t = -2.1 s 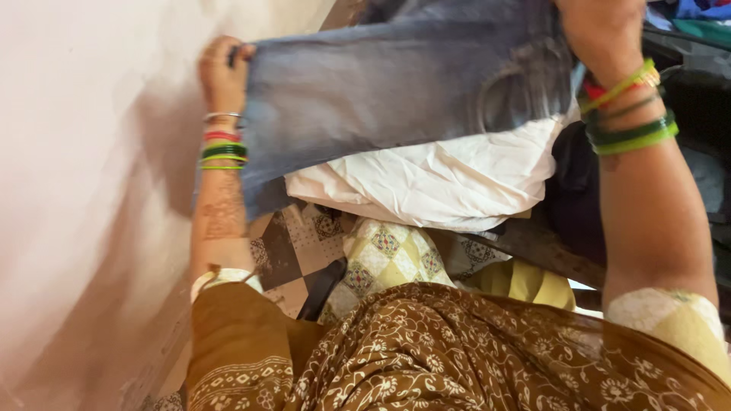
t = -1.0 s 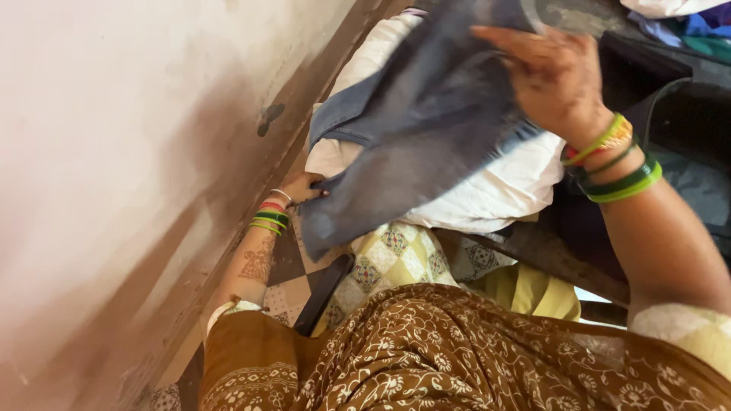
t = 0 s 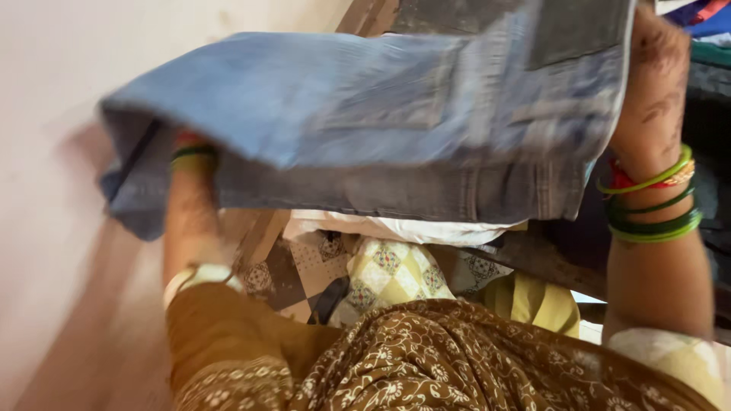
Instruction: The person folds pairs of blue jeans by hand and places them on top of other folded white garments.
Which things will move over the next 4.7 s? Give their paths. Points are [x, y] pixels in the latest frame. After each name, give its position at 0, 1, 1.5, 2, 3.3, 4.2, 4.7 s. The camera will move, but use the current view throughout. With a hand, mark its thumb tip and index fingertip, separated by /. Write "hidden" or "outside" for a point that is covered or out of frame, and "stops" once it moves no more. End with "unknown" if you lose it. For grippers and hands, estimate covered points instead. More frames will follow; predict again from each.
blue jeans: [365, 126] [412, 155] [412, 157] [409, 162] [415, 106] [421, 119] [426, 107]
left hand: [299, 126]/[291, 106] [311, 181]/[321, 163] [314, 204]/[312, 184] [301, 144]/[303, 142] [361, 15]/outside [380, 129]/[373, 94] [346, 208]/[350, 171]
right hand: [587, 62]/[594, 54] [551, 158]/[568, 139] [550, 171]/[565, 150] [534, 217]/[551, 189] [560, 85]/[587, 70] [491, 131]/[510, 107] [485, 238]/[504, 199]

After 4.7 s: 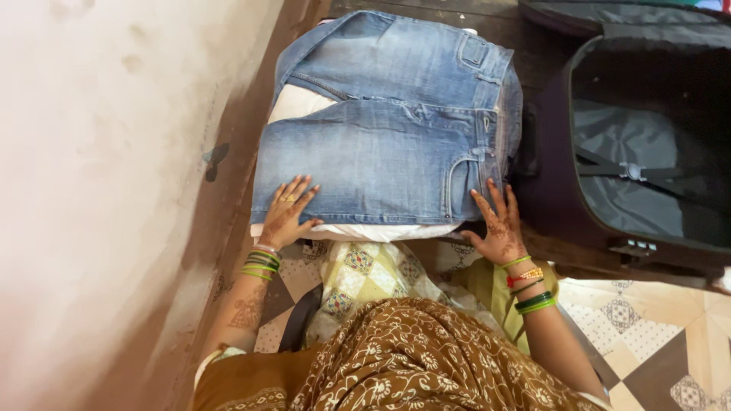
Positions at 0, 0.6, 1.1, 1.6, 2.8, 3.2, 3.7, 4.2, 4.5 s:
blue jeans: [377, 114] [385, 109] [374, 125] [374, 125] [351, 97] [351, 97] [375, 126] [378, 128] [379, 134]
left hand: [321, 223]/[319, 185] [287, 202]/[299, 187] [289, 236]/[287, 214] [265, 241]/[254, 210] [394, 156]/[387, 121] [356, 108]/[346, 96] [299, 45]/[283, 42] [295, 66]/[285, 78] [298, 68]/[292, 74]
right hand: [462, 232]/[473, 191] [493, 194]/[482, 177] [473, 231]/[467, 213] [429, 150]/[441, 115] [394, 102]/[403, 77] [398, 97]/[406, 76] stops

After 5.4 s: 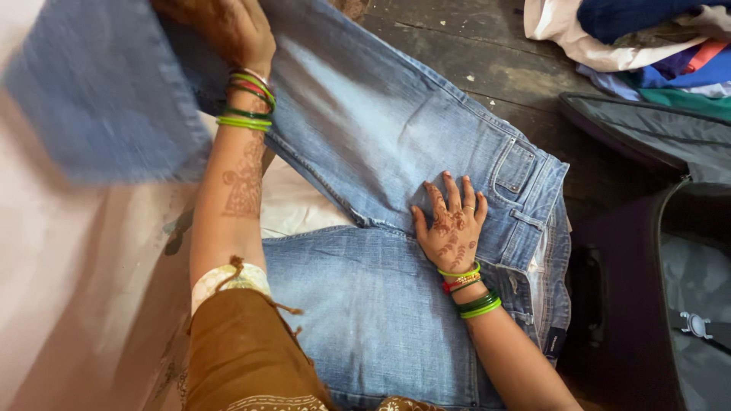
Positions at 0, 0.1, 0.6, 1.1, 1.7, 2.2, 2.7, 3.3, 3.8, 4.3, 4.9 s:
left hand: outside [253, 7]/outside [266, 151]/[257, 164] [223, 144]/[223, 126] [258, 175]/[249, 166] [352, 217]/[335, 183] [350, 218]/[333, 188] [349, 217]/[336, 192] [346, 219]/[335, 190] [363, 240]/[354, 207] [363, 253]/[350, 219]
right hand: [416, 209]/[427, 185] [415, 210]/[426, 186] [413, 214]/[424, 193] [417, 216]/[427, 196] [418, 211]/[426, 194] [409, 212]/[425, 181] [423, 144]/[434, 122] [431, 133]/[454, 117] [403, 247]/[413, 199] [386, 239]/[399, 195] [437, 297]/[454, 262]

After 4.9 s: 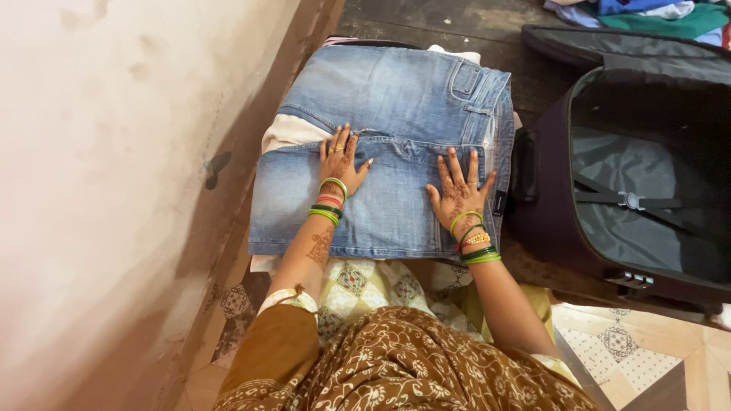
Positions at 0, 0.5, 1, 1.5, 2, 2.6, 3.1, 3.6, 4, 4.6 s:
left hand: [368, 162]/[355, 133] [365, 164]/[362, 132] [373, 169]/[372, 134] [406, 244]/[420, 204] [400, 218]/[407, 196] [372, 182]/[395, 191] [376, 181]/[398, 189] [377, 182]/[399, 187] [392, 197]/[393, 193] [403, 196]/[407, 191]
right hand: [428, 187]/[439, 156] [439, 200]/[463, 172] [475, 234]/[493, 228] [480, 235]/[493, 226] [465, 212]/[492, 174] [418, 235]/[419, 204] [418, 236]/[415, 213] [420, 236]/[416, 215] [467, 144]/[478, 112] [433, 152]/[446, 133]

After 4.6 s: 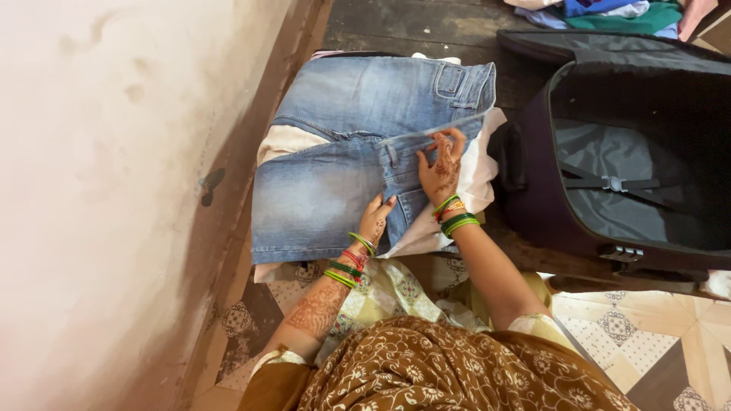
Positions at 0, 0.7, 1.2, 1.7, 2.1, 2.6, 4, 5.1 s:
left hand: [393, 200]/[397, 194] [399, 203]/[400, 196] [399, 204]/[401, 197] [402, 204]/[401, 200] [401, 205]/[401, 201] [402, 204]/[401, 203] [418, 242]/[434, 213] [338, 224]/[351, 210]
right hand: [419, 154]/[430, 135] [418, 154]/[416, 153] [421, 152]/[420, 148] [421, 156]/[420, 154] [418, 160]/[419, 148] [421, 153]/[421, 152] [450, 203]/[471, 167] [472, 186]/[472, 181]

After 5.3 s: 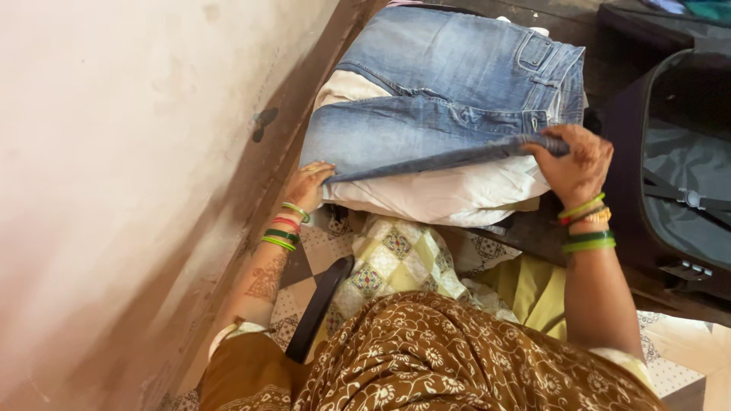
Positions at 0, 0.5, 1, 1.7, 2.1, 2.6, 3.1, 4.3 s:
blue jeans: [432, 103] [428, 111] [435, 96] [426, 71] [428, 37] [433, 99] [424, 111] [416, 126]
left hand: [323, 187]/[335, 173] [291, 196]/[302, 177] [266, 132]/[272, 121] [252, 91]/[245, 81] [211, 39]/[217, 35] [248, 154]/[244, 150] [268, 201]/[272, 185] [428, 138]/[419, 97]
right hand: [524, 144]/[543, 138] [528, 217]/[521, 190] [566, 91]/[572, 85] [572, 24]/[597, 17] [613, 2]/outside [569, 184]/[551, 165] [559, 216]/[536, 199] [505, 51]/[522, 34]

